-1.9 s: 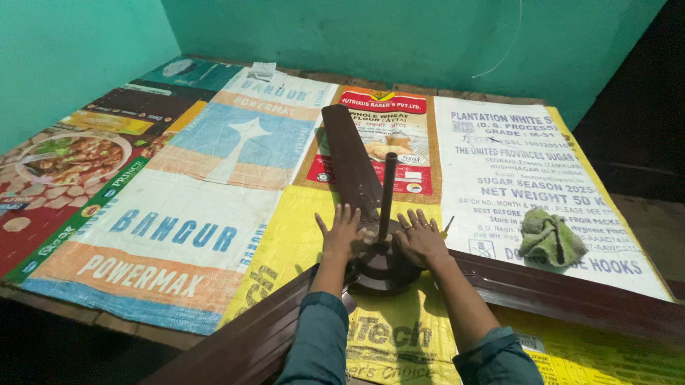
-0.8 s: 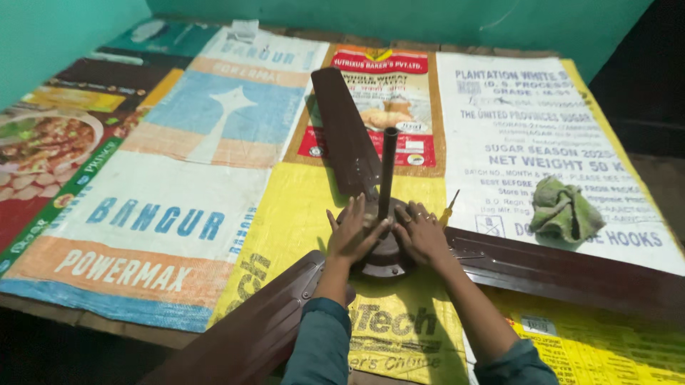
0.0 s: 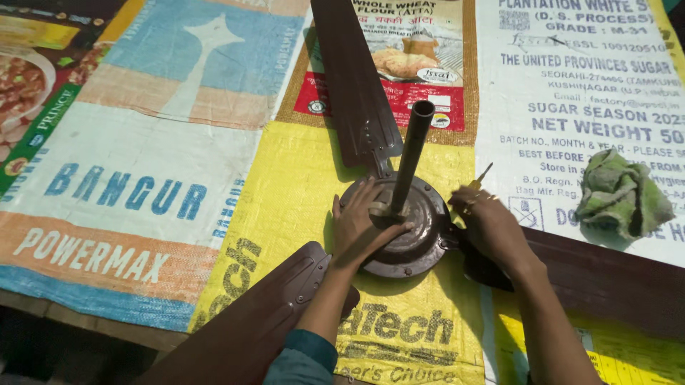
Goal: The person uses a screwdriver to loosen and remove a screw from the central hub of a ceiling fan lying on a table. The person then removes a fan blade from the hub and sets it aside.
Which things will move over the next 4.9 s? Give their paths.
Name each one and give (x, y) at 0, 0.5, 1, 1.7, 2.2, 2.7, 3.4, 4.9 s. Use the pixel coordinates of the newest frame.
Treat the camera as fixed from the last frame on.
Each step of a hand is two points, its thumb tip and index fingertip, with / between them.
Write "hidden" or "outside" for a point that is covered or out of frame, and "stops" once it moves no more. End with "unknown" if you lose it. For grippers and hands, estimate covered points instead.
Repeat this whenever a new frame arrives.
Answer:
yellow-handled screwdriver: (471, 188) (482, 195) (469, 195) (472, 191) (473, 193) (470, 193) (466, 195) (455, 192)
left hand: (412, 229)/(383, 185) (402, 226)/(340, 182) (410, 217)/(372, 185) (406, 213)/(375, 188) stops
right hand: (462, 218)/(453, 201) (517, 174)/(526, 155) (475, 182)/(492, 147) (481, 175)/(508, 138) (479, 178)/(503, 143) (478, 179)/(497, 148) (466, 179)/(485, 146) (452, 163)/(472, 149)

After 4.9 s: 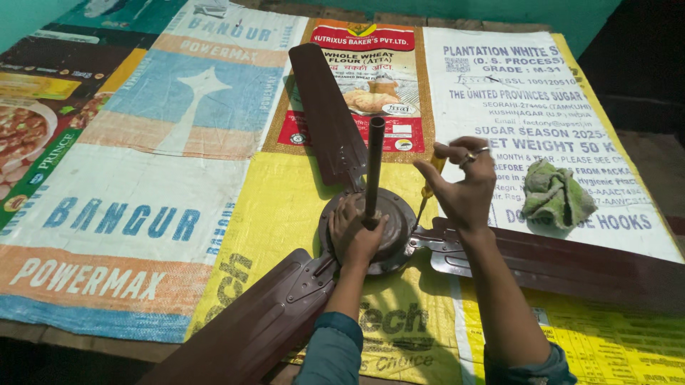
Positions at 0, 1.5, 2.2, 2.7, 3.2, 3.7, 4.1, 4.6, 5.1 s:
right hand: (423, 166)/(438, 152) (449, 158)/(456, 138) (436, 156)/(431, 150) (441, 146)/(434, 148) (448, 155)/(438, 152) (443, 166)/(431, 154) (439, 164)/(440, 159) (433, 169)/(435, 165) (440, 155)/(438, 161)

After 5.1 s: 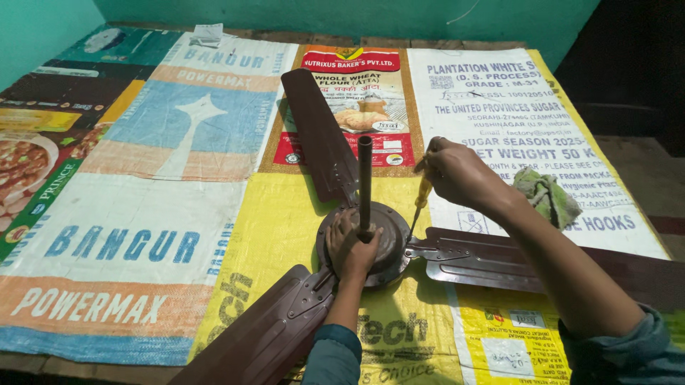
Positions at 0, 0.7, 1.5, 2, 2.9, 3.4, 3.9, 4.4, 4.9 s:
yellow-handled screwdriver: (422, 198) (423, 202) (424, 202) (422, 202) (423, 199) (434, 205) (441, 214) (430, 199) (405, 225)
right hand: (425, 168)/(424, 174) (434, 179)/(435, 181) (432, 175)/(435, 179) (432, 182)/(424, 165) (424, 168)/(429, 162) (428, 185)/(442, 177) (452, 208)/(437, 198) (421, 218)/(434, 218) (408, 233)/(412, 230)

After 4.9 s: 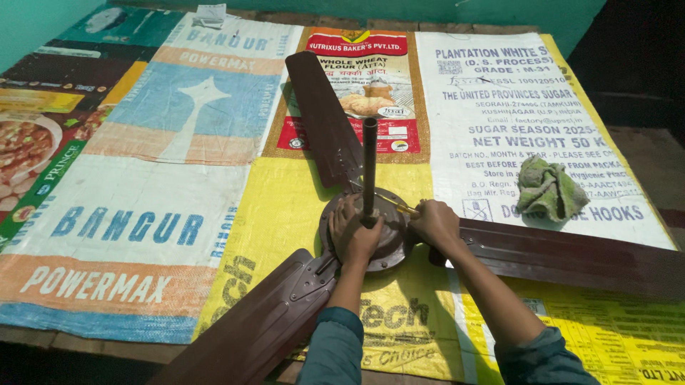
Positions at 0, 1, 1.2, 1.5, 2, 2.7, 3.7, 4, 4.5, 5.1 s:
yellow-handled screwdriver: (411, 211) (461, 200) (460, 208) (462, 209) (459, 207) (453, 201) (440, 191) (441, 191) (435, 190) (431, 181)
right hand: (413, 219)/(417, 217) (473, 208)/(474, 197) (472, 215)/(469, 202) (470, 212)/(474, 203) (476, 200)/(470, 201) (470, 199)/(455, 188) (463, 170)/(450, 176) (459, 170)/(452, 165) (447, 169)/(448, 149) (439, 148)/(441, 130)

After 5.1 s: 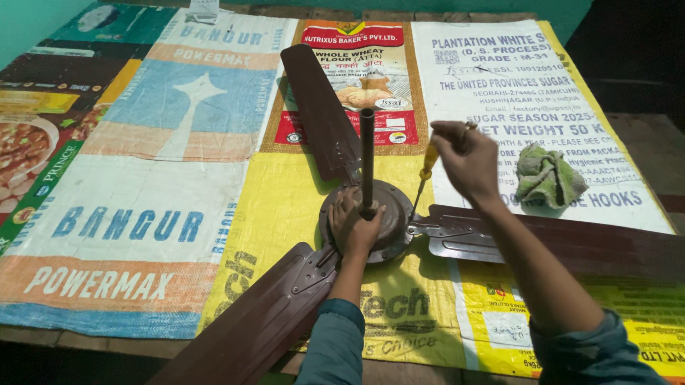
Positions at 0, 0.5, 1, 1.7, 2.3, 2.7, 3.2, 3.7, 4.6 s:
yellow-handled screwdriver: (426, 172) (428, 170) (428, 169) (430, 180) (428, 192) (433, 190) (435, 191) (437, 192) (428, 193)
right hand: (433, 138)/(435, 121) (423, 147)/(437, 130) (419, 146)/(433, 126) (446, 155)/(436, 136) (440, 165)/(438, 147) (446, 161)/(451, 143) (447, 161)/(453, 144) (450, 163)/(456, 144) (436, 159)/(447, 155)

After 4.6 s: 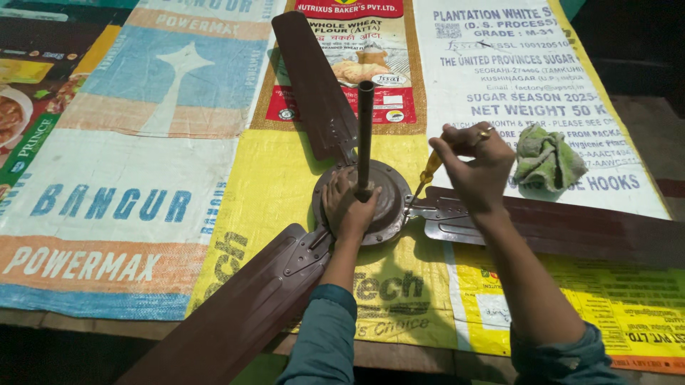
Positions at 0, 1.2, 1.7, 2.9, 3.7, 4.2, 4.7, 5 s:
right hand: (435, 139)/(447, 135) (431, 143)/(442, 129) (447, 146)/(445, 117) (419, 144)/(432, 118) (435, 139)/(438, 127) (431, 135)/(441, 127) (421, 146)/(421, 123) (435, 136)/(439, 118)

